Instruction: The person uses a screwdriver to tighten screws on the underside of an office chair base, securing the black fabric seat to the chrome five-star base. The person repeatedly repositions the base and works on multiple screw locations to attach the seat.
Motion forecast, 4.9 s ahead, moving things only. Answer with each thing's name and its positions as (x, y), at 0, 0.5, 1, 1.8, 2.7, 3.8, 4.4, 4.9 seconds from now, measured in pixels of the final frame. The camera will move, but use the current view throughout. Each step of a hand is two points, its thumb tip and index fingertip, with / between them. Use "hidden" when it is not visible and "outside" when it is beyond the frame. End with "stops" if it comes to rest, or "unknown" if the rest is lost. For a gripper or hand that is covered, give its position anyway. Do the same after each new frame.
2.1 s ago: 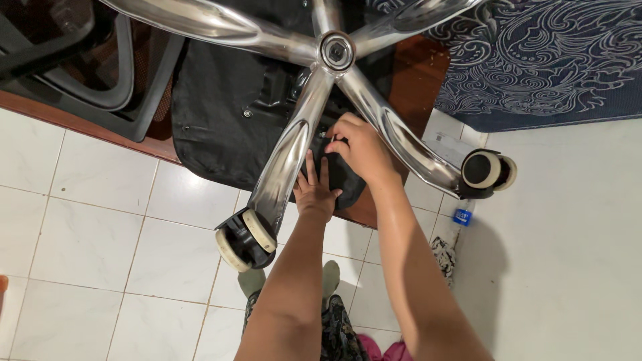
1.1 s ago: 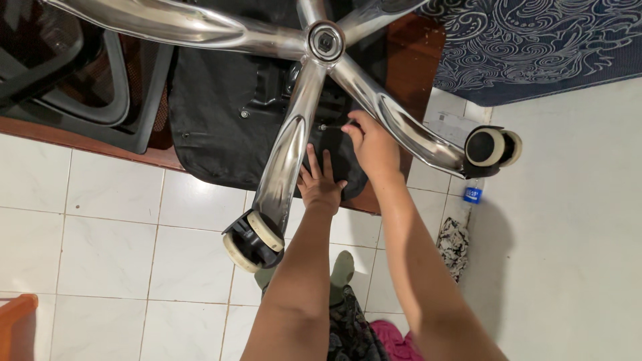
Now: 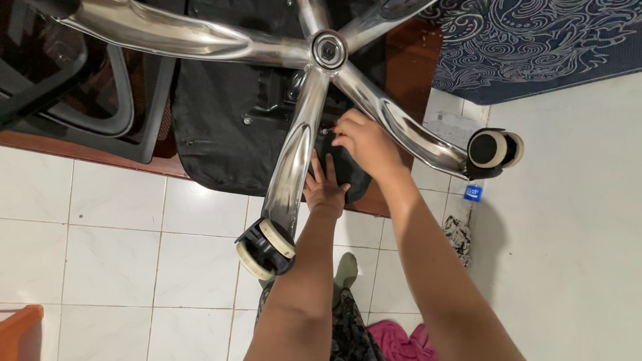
right hand: (332, 141)/(338, 130) (342, 105)/(343, 94) (342, 125)/(352, 124) (331, 131)/(343, 126) (342, 124)/(343, 111) (332, 129)/(335, 122) (347, 109)/(344, 110) (344, 122)/(347, 120)

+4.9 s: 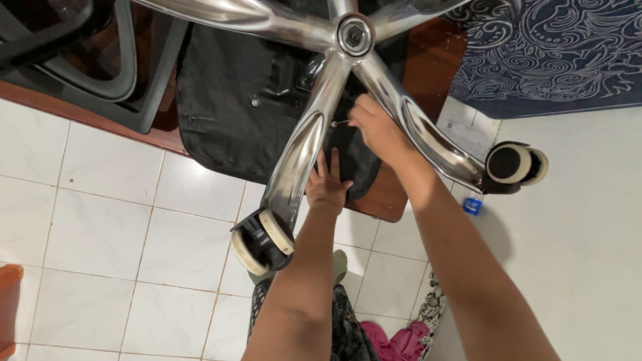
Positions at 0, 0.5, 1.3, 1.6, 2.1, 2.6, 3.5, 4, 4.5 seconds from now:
right hand: (352, 121)/(356, 119) (349, 121)/(346, 113) (340, 119)/(351, 117) (360, 98)/(359, 85) (351, 122)/(357, 116) (346, 122)/(344, 117) (361, 112)/(358, 118) (354, 121)/(356, 101) (345, 117)/(341, 117)

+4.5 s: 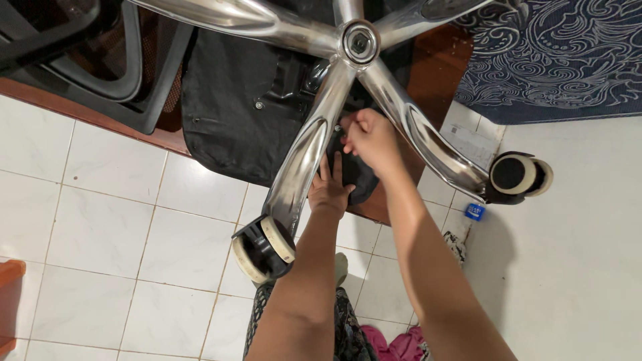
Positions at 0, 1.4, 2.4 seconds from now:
right hand: (348, 123)/(344, 122) (367, 114)/(363, 112) (344, 142)/(347, 130)

